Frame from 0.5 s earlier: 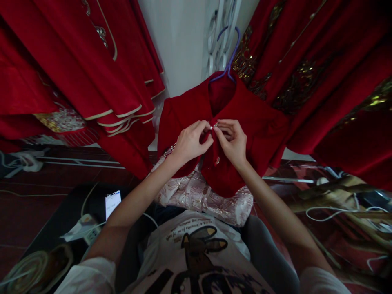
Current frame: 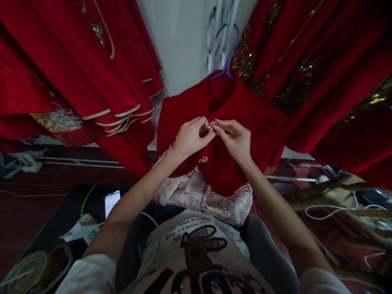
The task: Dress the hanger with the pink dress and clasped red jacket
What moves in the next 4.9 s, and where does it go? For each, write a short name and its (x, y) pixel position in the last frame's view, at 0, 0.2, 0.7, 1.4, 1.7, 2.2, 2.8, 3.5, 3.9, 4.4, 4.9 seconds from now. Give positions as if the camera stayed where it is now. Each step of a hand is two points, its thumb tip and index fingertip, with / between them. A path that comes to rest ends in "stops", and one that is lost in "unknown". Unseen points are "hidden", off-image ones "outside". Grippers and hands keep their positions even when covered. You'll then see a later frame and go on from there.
left hand: (211, 130)/(208, 132) (212, 131)/(209, 133) (212, 133)/(209, 133) (211, 129)/(211, 129) (197, 123)/(191, 127) (183, 141)/(178, 137) (186, 134)/(185, 134) (185, 137)/(185, 134) (185, 138)/(184, 135) (175, 168)/(177, 163) (182, 169)/(182, 163)
right hand: (216, 129)/(215, 122) (214, 129)/(215, 121) (214, 131)/(216, 121) (211, 139)/(214, 117) (227, 152)/(228, 134) (198, 159)/(198, 147) (189, 137)/(186, 131) (190, 137)/(186, 133) (189, 135)/(187, 134) (202, 161)/(201, 158) (195, 167)/(197, 160)

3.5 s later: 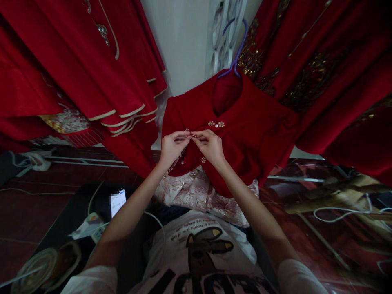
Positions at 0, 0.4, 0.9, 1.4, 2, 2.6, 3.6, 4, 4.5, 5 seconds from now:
left hand: (190, 138)/(190, 134) (190, 138)/(189, 135) (180, 169)/(182, 163) (187, 169)/(187, 164) (190, 167)/(190, 164) (180, 155)/(178, 146) (191, 166)/(190, 164) (192, 165)/(189, 164) (190, 154)/(188, 149) (192, 139)/(192, 137)
right hand: (195, 138)/(191, 133) (194, 135)/(192, 134) (207, 161)/(206, 158) (201, 167)/(202, 161) (195, 164)/(193, 162) (203, 159)/(202, 157) (198, 165)/(196, 162) (196, 165)/(194, 162) (198, 167)/(197, 164) (202, 168)/(202, 166)

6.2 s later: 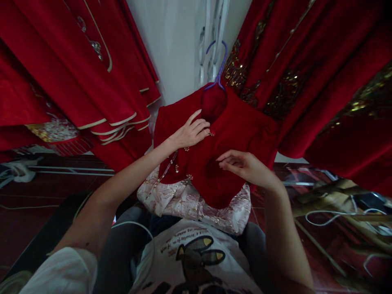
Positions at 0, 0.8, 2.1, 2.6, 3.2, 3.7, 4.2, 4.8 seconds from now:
pink brocade dress: (189, 203) (189, 203) (201, 179) (201, 176) (196, 189) (200, 187) (201, 188) (203, 183)
red jacket with clasps: (213, 143) (209, 142) (230, 149) stops
purple wire hanger: (217, 82) (217, 82) (218, 83) (218, 82) (215, 83) (207, 84) (209, 84) (216, 84)
left hand: (205, 134)/(207, 134) (205, 132)/(205, 133) (169, 107)/(168, 114) (160, 110)/(161, 109) (217, 145)/(214, 144) (199, 139)/(196, 143) (203, 141)/(199, 145) (206, 124)/(208, 131)
right hand: (221, 165)/(218, 163) (203, 106)/(210, 106) (261, 114)/(261, 117) (275, 120)/(274, 120) (248, 150)/(245, 148) (276, 143)/(276, 143) (277, 137)/(278, 136) (250, 112)/(248, 107)

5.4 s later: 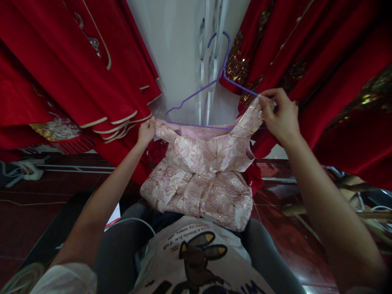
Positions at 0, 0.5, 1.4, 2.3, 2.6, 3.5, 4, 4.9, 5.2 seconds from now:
pink brocade dress: (202, 173) (201, 172) (198, 174) (203, 175) (205, 180) (195, 180) (188, 202) stops
red jacket with clasps: (158, 152) (158, 152) (156, 154) (148, 127) (172, 125) (185, 118) (190, 116) (207, 109) (213, 109)
purple wire hanger: (221, 78) (218, 77) (218, 77) (222, 75) (220, 74) (211, 77) (216, 76) stops
left hand: (154, 118)/(154, 128) (153, 98)/(152, 113) (167, 136)/(168, 137) (166, 93)/(161, 93) (187, 89)/(183, 93) (195, 96)/(195, 100) (195, 96)/(194, 100) (199, 96)/(197, 100) (197, 97)/(194, 102)
right hand: (263, 99)/(259, 95) (250, 107)/(248, 102) (249, 105)/(248, 106) (256, 104)/(254, 103) (251, 109)/(250, 108) (229, 80)/(222, 106) (227, 89)/(223, 102) (262, 99)/(256, 90) (315, 113)/(305, 109)

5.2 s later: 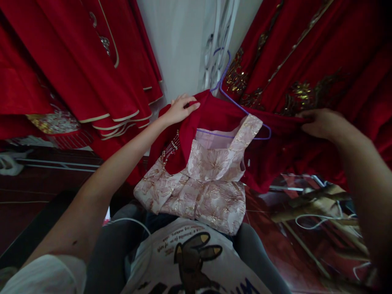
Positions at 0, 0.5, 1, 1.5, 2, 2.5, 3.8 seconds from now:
red jacket with clasps: (214, 116) (222, 135) (215, 140) stops
left hand: (200, 103)/(196, 108) (204, 108)/(198, 110) (202, 131)/(200, 132) (203, 140)/(200, 132) (204, 140)/(205, 137) (210, 143)/(211, 140) (209, 142)/(207, 141)
right hand: (302, 127)/(294, 122) (222, 144)/(222, 141) (224, 141)/(228, 127) (214, 145)/(215, 133) (212, 139)/(211, 131) (215, 138)/(215, 133) (212, 141)/(214, 132)

